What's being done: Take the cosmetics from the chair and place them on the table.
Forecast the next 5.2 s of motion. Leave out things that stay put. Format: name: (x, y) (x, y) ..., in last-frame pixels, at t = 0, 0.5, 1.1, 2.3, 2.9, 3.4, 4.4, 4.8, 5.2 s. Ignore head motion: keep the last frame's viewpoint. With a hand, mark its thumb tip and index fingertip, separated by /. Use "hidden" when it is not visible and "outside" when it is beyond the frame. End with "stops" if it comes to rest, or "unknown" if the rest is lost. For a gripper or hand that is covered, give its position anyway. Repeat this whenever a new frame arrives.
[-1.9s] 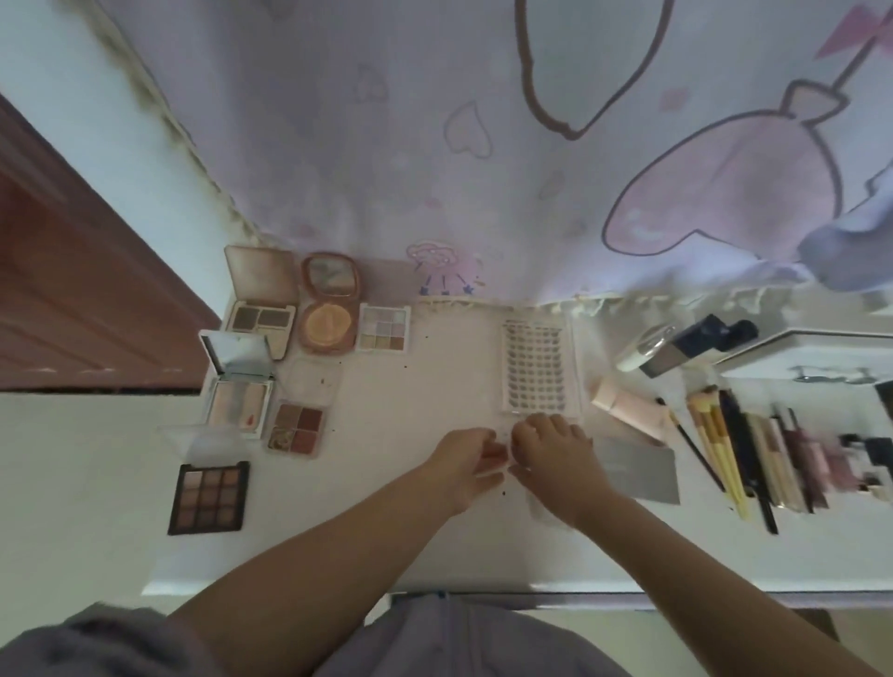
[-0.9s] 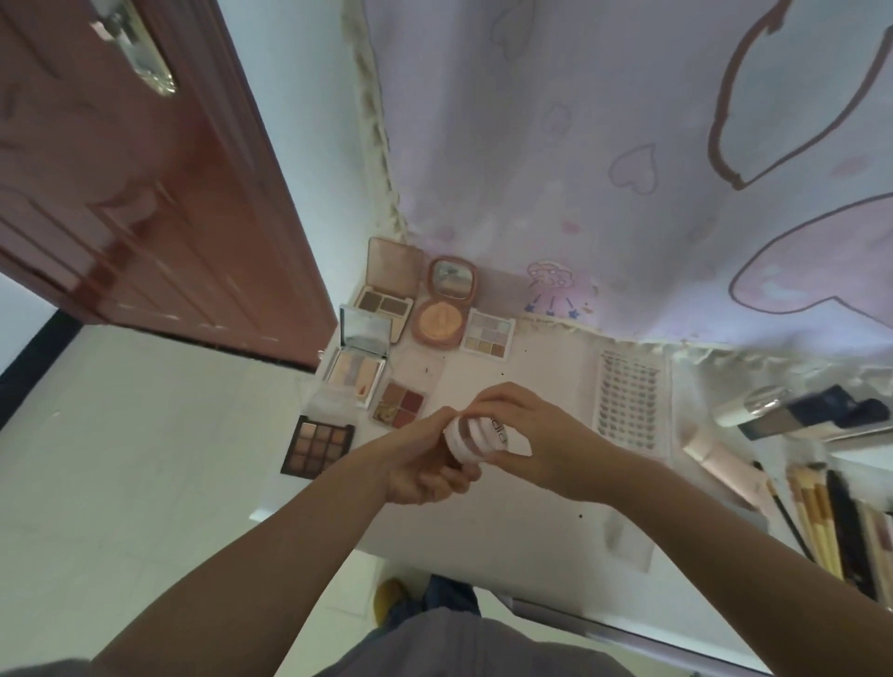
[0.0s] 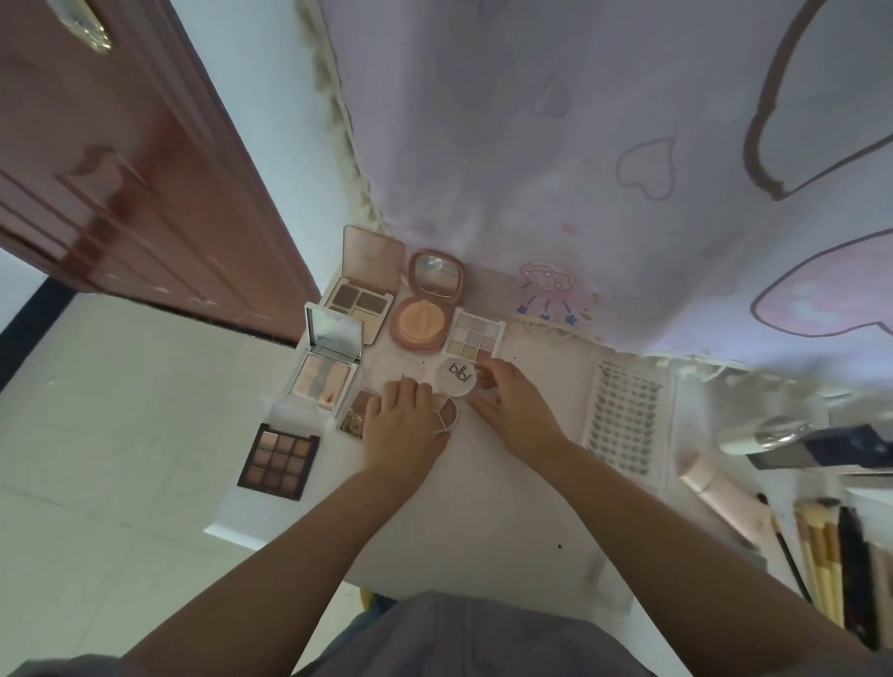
small clear case of white powder: (610, 581) (609, 570) (446, 530) (323, 507) stops
pink blush compact: (641, 509) (641, 509) (641, 509) hidden (586, 509) (446, 510) (375, 524) stops
grey rectangular powder compact: (735, 550) (735, 550) (735, 550) (735, 550) (735, 550) (735, 550) (735, 550) (674, 562) (680, 552)
left hand: (449, 425)/(425, 390) (559, 543)/(572, 525) (436, 512)/(466, 531) (437, 527)/(461, 524) (590, 496)/(610, 518) (425, 504)/(469, 515) (348, 561)/(355, 562) (554, 550)/(569, 556) (638, 524)/(648, 540)
right hand: (468, 393)/(475, 365) (602, 578)/(605, 549) (444, 535)/(455, 527) (570, 496)/(564, 493) (585, 537)/(589, 502) (453, 541)/(452, 503) (403, 472)/(406, 455) (657, 538)/(650, 525) (685, 588)/(687, 543)

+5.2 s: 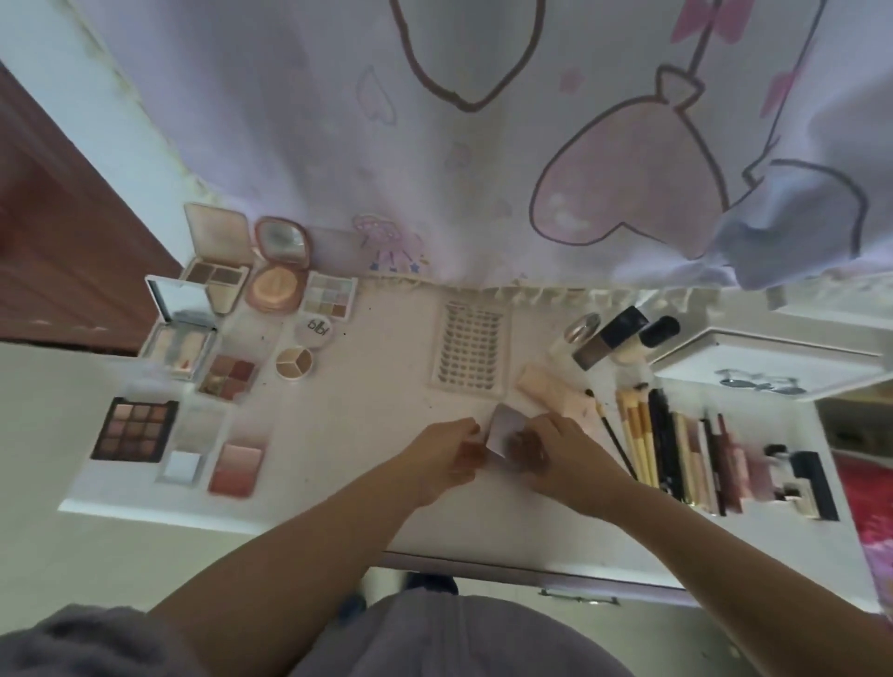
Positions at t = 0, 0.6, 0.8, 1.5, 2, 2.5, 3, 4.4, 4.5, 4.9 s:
grey rectangular powder compact: (511, 438) (356, 416) (333, 429) (331, 425) (317, 412) stops
clear false eyelash box: (469, 346) (469, 346) (469, 346) (469, 346) (469, 346) (472, 339) (467, 318) (387, 330) (387, 330) (373, 315)
pale pink cosmetic tube: (561, 396) (561, 396) (561, 396) (561, 396) (561, 396) (561, 396) (561, 396) (561, 396) (561, 396) (543, 402)
left hand: (475, 423)/(488, 437) (348, 400)/(361, 388) (321, 410)/(340, 383) (316, 467)/(324, 459) (319, 448)/(335, 456) (481, 351)/(442, 329) (481, 318)/(448, 291) (284, 289)/(289, 274) (283, 287)/(279, 272) (420, 293)/(431, 273)
right hand: (521, 469)/(523, 435) (334, 408)/(355, 414) (307, 422)/(328, 418) (338, 372)/(340, 381) (350, 345)/(350, 341) (507, 339)/(495, 332) (471, 294)/(443, 303) (424, 332)/(435, 322) (425, 334)/(436, 322) (512, 342)/(502, 339)

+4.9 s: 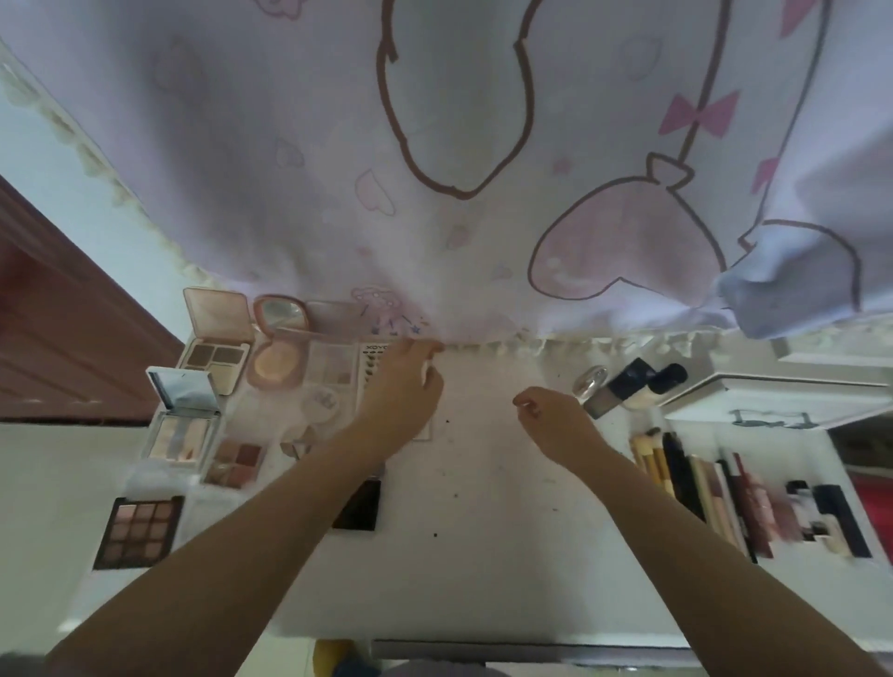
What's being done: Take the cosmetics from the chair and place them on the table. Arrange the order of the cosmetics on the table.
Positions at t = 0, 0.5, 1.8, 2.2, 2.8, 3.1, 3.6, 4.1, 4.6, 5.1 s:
pale pink cosmetic tube: (561, 462) (539, 469) (313, 587) stops
small white bottle: (579, 392) (579, 392) (579, 392) (579, 392) (579, 392) (568, 394) (523, 386) (500, 441) (522, 441) (532, 422)
shiny silver bottle cap: (592, 380) (592, 380) (592, 380) (592, 380) (592, 380) (579, 380) (550, 379) (548, 428) (584, 433) (595, 417)
left hand: (431, 365)/(439, 342) (541, 484)/(535, 460) (309, 619)/(317, 589) unknown
right hand: (525, 402)/(514, 398) (530, 458)/(537, 412) (369, 550)/(379, 542) (383, 542)/(394, 533) (601, 385)/(584, 354) (585, 387)/(584, 385) (533, 344)/(537, 380) (535, 429)/(516, 400) (575, 419)/(567, 416) (585, 421)/(572, 403)

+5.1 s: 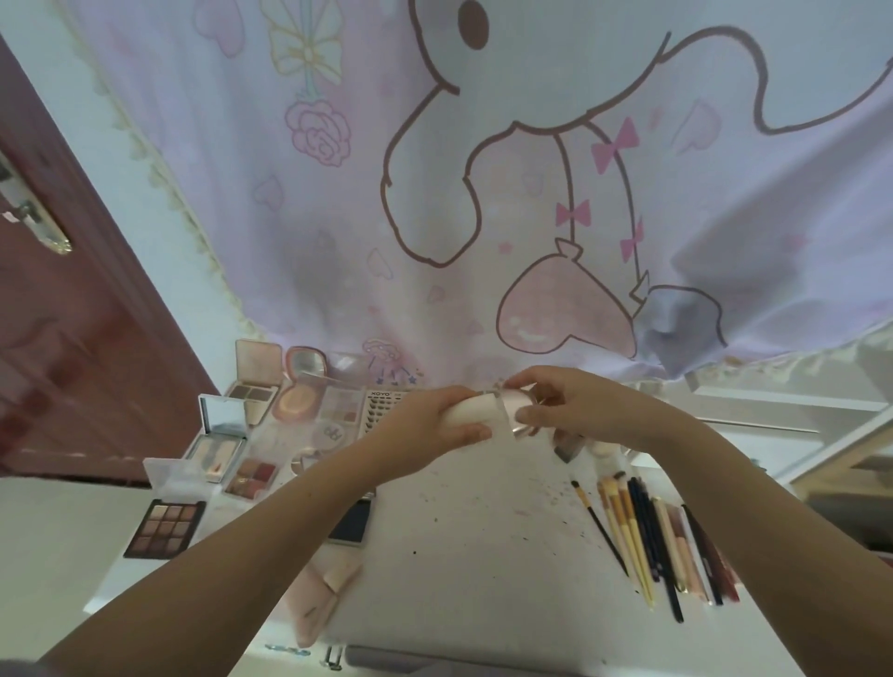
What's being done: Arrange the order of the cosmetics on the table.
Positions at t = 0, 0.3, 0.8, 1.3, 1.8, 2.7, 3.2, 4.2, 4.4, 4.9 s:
small white bottle: (476, 416) (455, 453) (446, 396) stops
shiny silver bottle cap: (519, 409) (529, 406) (486, 424) (461, 407) stops
square foundation pump bottle: (568, 447) (568, 447) (568, 447) (568, 447) (568, 429) (485, 444) (464, 428) (494, 393) stops
square black cap: (588, 414) (588, 414) (588, 414) (588, 414) (570, 421) (524, 438) (547, 418) (508, 416) stops
left hand: (490, 428)/(486, 401) (467, 444)/(466, 449) (452, 400)/(441, 400) (444, 405)/(421, 390) (580, 436)/(578, 426) (517, 463)/(506, 446) (476, 431)/(473, 425) (494, 419)/(476, 401) (529, 449)/(529, 435) (604, 452)/(595, 444)
right hand: (511, 410)/(503, 399) (524, 416)/(513, 391) (484, 420)/(493, 416) (488, 400)/(483, 395) (568, 413)/(571, 409) (487, 440)/(526, 451) (538, 411)/(535, 420) (523, 407)/(523, 392) (597, 404)/(591, 395) (595, 408)/(611, 423)

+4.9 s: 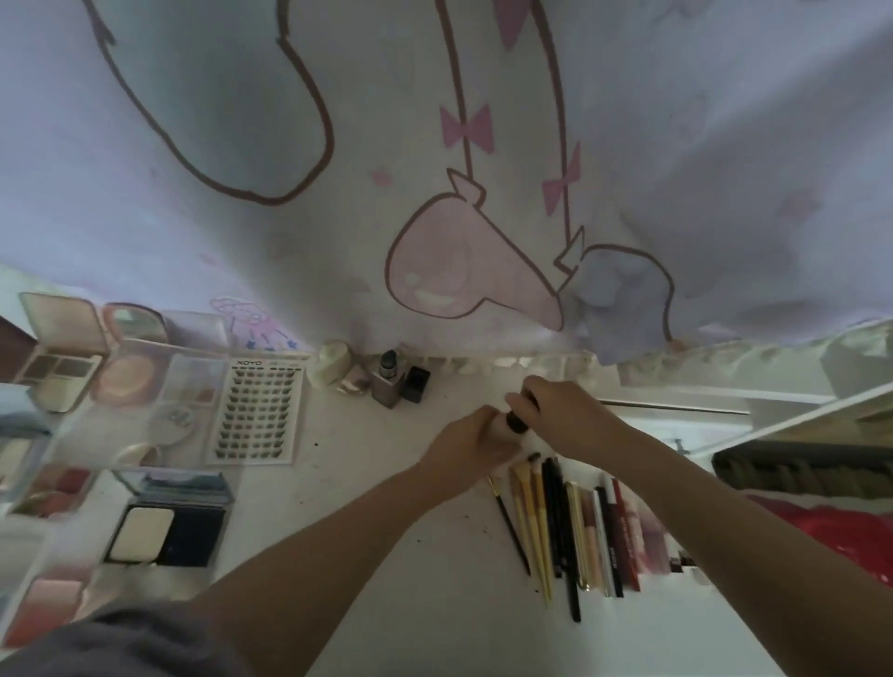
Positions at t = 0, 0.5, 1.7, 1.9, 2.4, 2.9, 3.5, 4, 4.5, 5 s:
beige concealer bottle: (501, 431) (393, 455) (345, 441) (348, 440) (358, 436) (356, 443) (347, 432) (344, 421) (356, 427) (427, 437)
black cap with applicator wand: (520, 416) (443, 413) (429, 405) (426, 402) (497, 344) (519, 321) (534, 325) (541, 323) (551, 331) (495, 463)
left hand: (515, 441)/(507, 428) (416, 455)/(424, 449) (386, 470)/(381, 431) (390, 468)/(384, 433) (401, 456)/(398, 436) (398, 465)/(397, 450) (388, 453)/(385, 430) (380, 436)/(377, 424) (387, 438)/(385, 421) (437, 445)/(429, 415)
right hand: (507, 392)/(526, 410) (422, 371)/(442, 414) (400, 356)/(431, 410) (410, 383)/(408, 388) (442, 323)/(463, 358) (467, 300)/(493, 332) (492, 304)/(513, 328) (505, 295)/(513, 338) (532, 300)/(529, 339) (485, 471)/(483, 455)

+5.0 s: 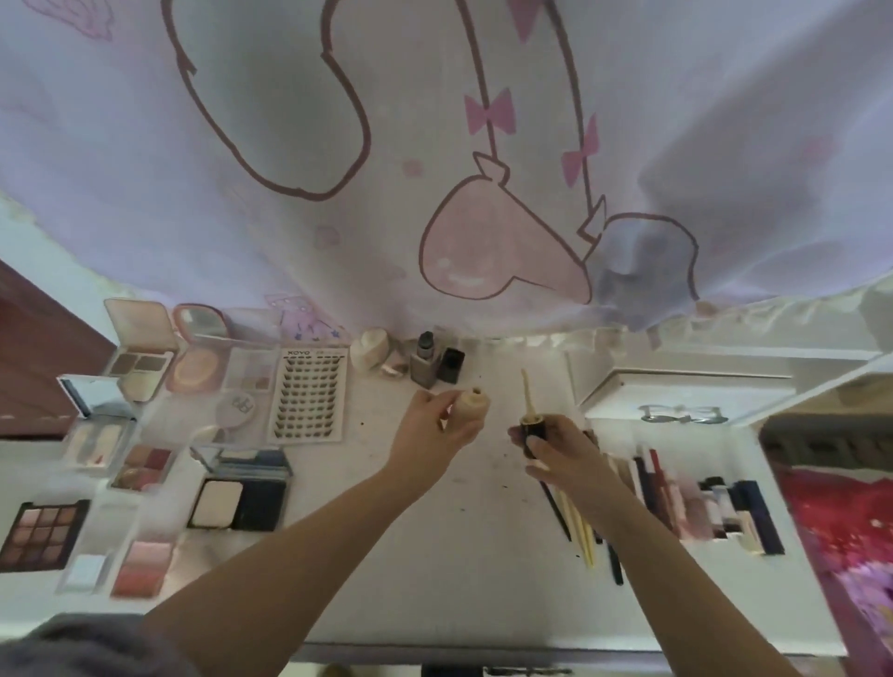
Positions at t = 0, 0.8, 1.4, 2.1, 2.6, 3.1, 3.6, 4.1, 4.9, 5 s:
beige concealer bottle: (467, 410) (488, 376) stops
black cap with applicator wand: (533, 433) (510, 375) stops
thin black brush with gold ferrule: (555, 510) (555, 510) (492, 499) (310, 524) (320, 511) stops
slim yellow makeup brush: (564, 497) (564, 497) (555, 487) (338, 516) (351, 505) stops
yellow brush with wide tan bristles: (578, 530) (578, 530) (578, 530) (578, 530) (578, 530) (540, 493) (366, 514) (335, 537) (350, 514) (350, 514)
yellow brush with dark rounded tip: (587, 537) (587, 537) (587, 537) (587, 537) (587, 537) (577, 489) (406, 513) (368, 508) stops
black makeup pencil: hidden (585, 485) (585, 485) (585, 485) (585, 485) (585, 485) (585, 485) (585, 485) (601, 460) (609, 470)
left hand: (477, 418)/(468, 392) (494, 419)/(480, 413) (489, 470)/(488, 479) (311, 492)/(307, 504) (522, 456)/(506, 457) (540, 454)/(535, 457) (377, 477)/(359, 490) (365, 465)/(349, 472) (572, 473)/(559, 472) (577, 477)/(563, 480)
right hand: (524, 441)/(521, 426) (539, 408)/(534, 396) (545, 473)/(552, 479) (347, 487)/(358, 494) (560, 443)/(559, 447) (559, 443)/(571, 449) (400, 460)/(416, 485) (391, 451)/(407, 473) (584, 455)/(586, 475) (575, 444)/(590, 476)

